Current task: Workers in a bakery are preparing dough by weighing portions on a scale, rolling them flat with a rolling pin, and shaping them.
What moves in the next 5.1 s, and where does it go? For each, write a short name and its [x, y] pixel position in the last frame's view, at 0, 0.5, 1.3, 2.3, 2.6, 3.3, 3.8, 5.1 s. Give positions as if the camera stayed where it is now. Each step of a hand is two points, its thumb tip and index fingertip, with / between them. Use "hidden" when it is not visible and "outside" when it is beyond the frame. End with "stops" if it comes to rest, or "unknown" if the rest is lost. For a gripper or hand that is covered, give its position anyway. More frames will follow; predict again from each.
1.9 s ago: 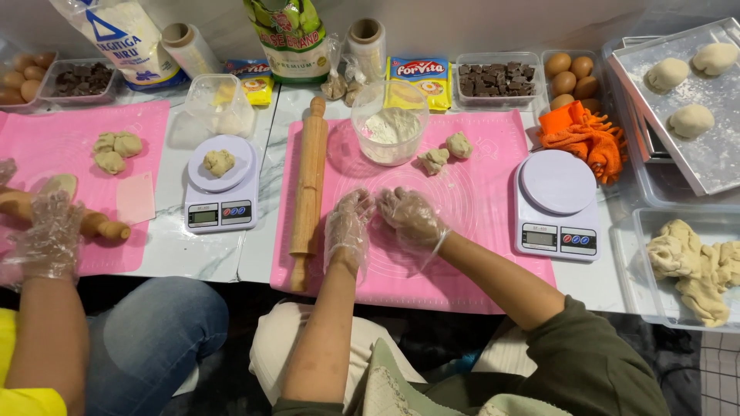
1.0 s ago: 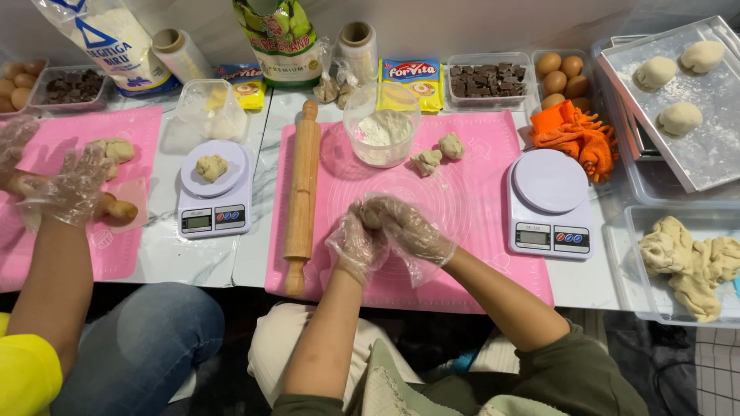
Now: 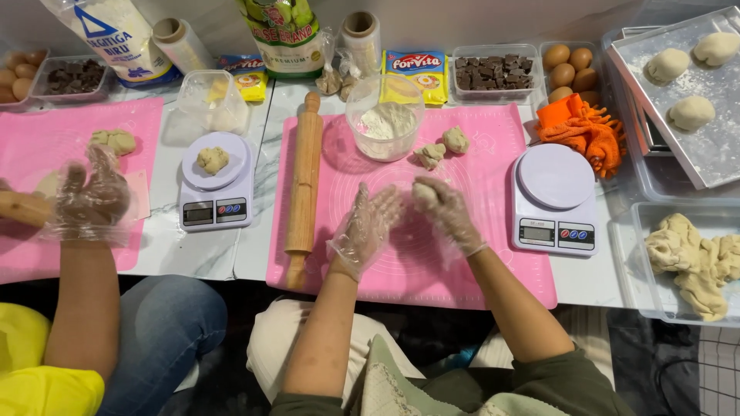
small dough ball: [424, 195] [449, 191] [385, 192] [387, 215] [382, 215] [422, 200] [423, 205] [434, 202]
left hand: [355, 180]/[392, 183] [330, 175]/[335, 166] [326, 182]/[331, 169] [375, 190]/[392, 186] [381, 184]/[390, 200] [363, 184]/[404, 199] [369, 194]/[398, 200] [358, 190]/[401, 203]
right hand: [413, 200]/[413, 185] [449, 166]/[439, 188] [382, 190]/[377, 187] [389, 218]/[382, 197] [388, 215]/[385, 206] [398, 204]/[404, 198] [401, 189]/[403, 202] [409, 190]/[420, 205]

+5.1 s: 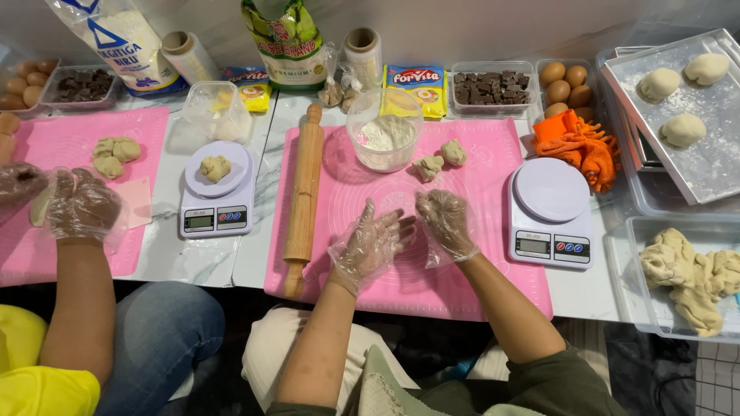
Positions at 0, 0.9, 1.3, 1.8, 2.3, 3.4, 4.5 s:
small dough ball: [436, 210] [382, 232] [399, 220] [438, 217] [397, 239] [404, 222] [466, 201]
left hand: [361, 197]/[403, 211] [370, 199]/[381, 227] [355, 194]/[402, 205] [364, 200]/[405, 215] [392, 204]/[403, 223] [365, 205]/[407, 205] [338, 195]/[374, 195]
right hand: [411, 199]/[422, 213] [416, 200]/[414, 196] [402, 213]/[391, 199] [416, 207]/[423, 217] [410, 204]/[409, 202] [392, 209]/[396, 227] [450, 183]/[447, 207]

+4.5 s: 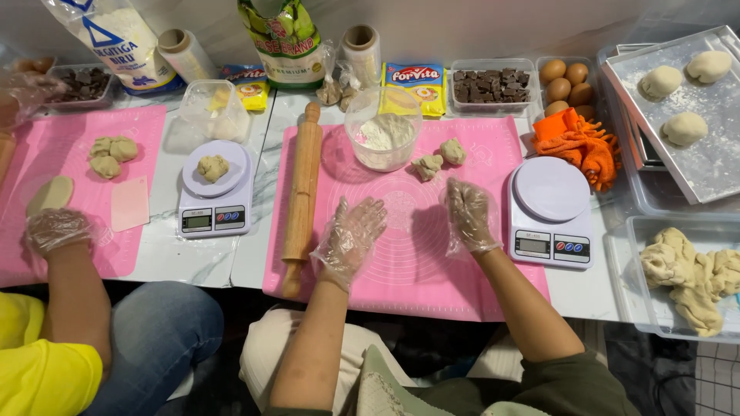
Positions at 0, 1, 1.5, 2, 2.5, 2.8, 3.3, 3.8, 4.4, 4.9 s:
small dough ball: [465, 201] [436, 199] [411, 213] [402, 235] [402, 218] [396, 233] [388, 228] [436, 216] [427, 213] [433, 221]
left hand: [337, 195]/[373, 195] [337, 201]/[368, 198] [367, 202]/[385, 201] [404, 225]/[404, 214] [379, 204]/[398, 198] [389, 198]/[396, 209] [358, 194]/[387, 208] [342, 195]/[375, 193] [344, 198]/[378, 196] [344, 199]/[380, 197]
right hand: [449, 182]/[446, 207] [426, 205]/[425, 191] [415, 219]/[410, 199] [392, 239]/[400, 208] [397, 228]/[400, 207] [402, 222]/[400, 211] [397, 217]/[397, 207] [418, 220]/[413, 198] [401, 219]/[400, 194] [407, 221]/[405, 193]

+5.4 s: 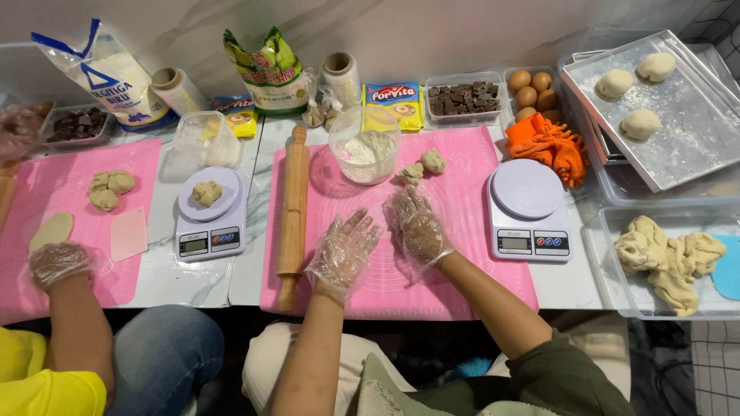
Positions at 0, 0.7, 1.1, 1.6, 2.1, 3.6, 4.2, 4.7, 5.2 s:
small dough ball: [420, 229] [422, 228] [423, 230] [424, 228] [410, 208] [369, 224] [373, 238] [376, 236] [375, 232]
left hand: [334, 213]/[360, 208] [333, 219]/[358, 212] [332, 221]/[351, 212] [325, 218]/[345, 210] [342, 217]/[362, 212] [354, 214]/[371, 209] [367, 214]/[387, 209] [371, 215]/[380, 216] [351, 199]/[379, 213]
right hand: [394, 226]/[392, 201] [392, 227]/[390, 203] [396, 227]/[395, 203] [394, 227]/[392, 203] [392, 206]/[394, 191] [371, 239]/[370, 221] [380, 241]/[378, 223] [401, 215]/[397, 207] [371, 242]/[375, 209]

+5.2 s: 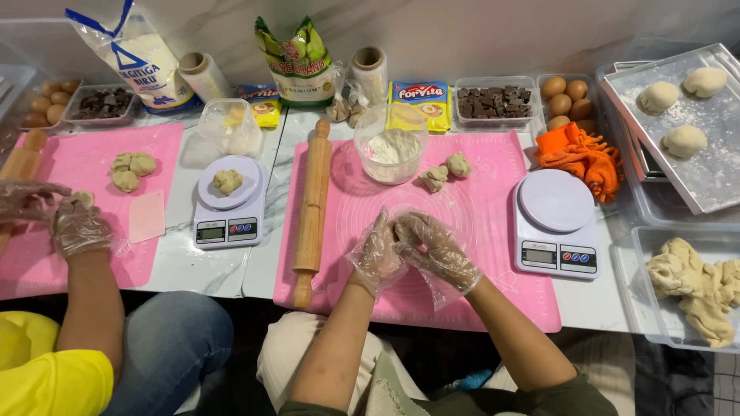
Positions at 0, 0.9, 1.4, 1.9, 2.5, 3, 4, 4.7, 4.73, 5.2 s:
small dough ball: [405, 233] [407, 237] [406, 238] [412, 216] [412, 216] [397, 231] hidden hidden hidden [402, 248]
wooden rolling pin: [312, 208] [312, 208] [312, 208] [312, 208] [307, 207] [298, 200] [400, 231] stops
left hand: [382, 198]/[410, 214] [405, 223]/[415, 220] [412, 216]/[411, 220] [373, 216]/[385, 209] [329, 222]/[297, 203] [307, 226]/[285, 218] [370, 262]/[365, 227] [381, 267]/[372, 230] stops
right hand: [398, 243]/[404, 209] [406, 236]/[412, 213] [408, 252]/[403, 214] [428, 198]/[423, 187] [434, 212]/[429, 201] [404, 206]/[406, 208] [438, 244]/[438, 212] stops

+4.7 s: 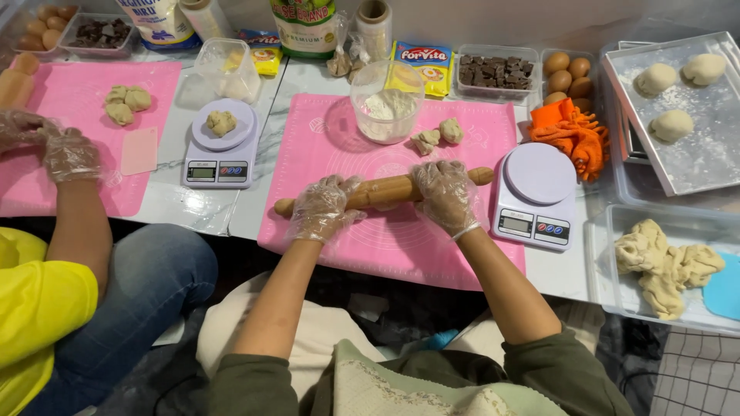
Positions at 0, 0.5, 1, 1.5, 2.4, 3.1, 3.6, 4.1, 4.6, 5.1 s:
wooden rolling pin: [384, 192] [386, 190] [384, 189] [386, 191] [386, 188] [384, 184] [376, 177] [377, 166] [379, 173] [375, 168]
left hand: [360, 215]/[356, 180] [360, 213]/[356, 178] [360, 212]/[353, 180] [362, 213]/[355, 180] [363, 205]/[358, 179] [360, 205]/[354, 181] [350, 193]/[345, 173] [348, 187]/[348, 157] [355, 163]/[346, 162] [328, 164]/[331, 155]
right hand: [420, 206]/[418, 174] [419, 206]/[420, 174] [420, 203]/[420, 173] [418, 206]/[420, 173] [419, 206]/[424, 177] [425, 214]/[432, 183] [410, 207]/[418, 176] [409, 195]/[421, 165] [402, 199]/[418, 175] [395, 187]/[411, 169]

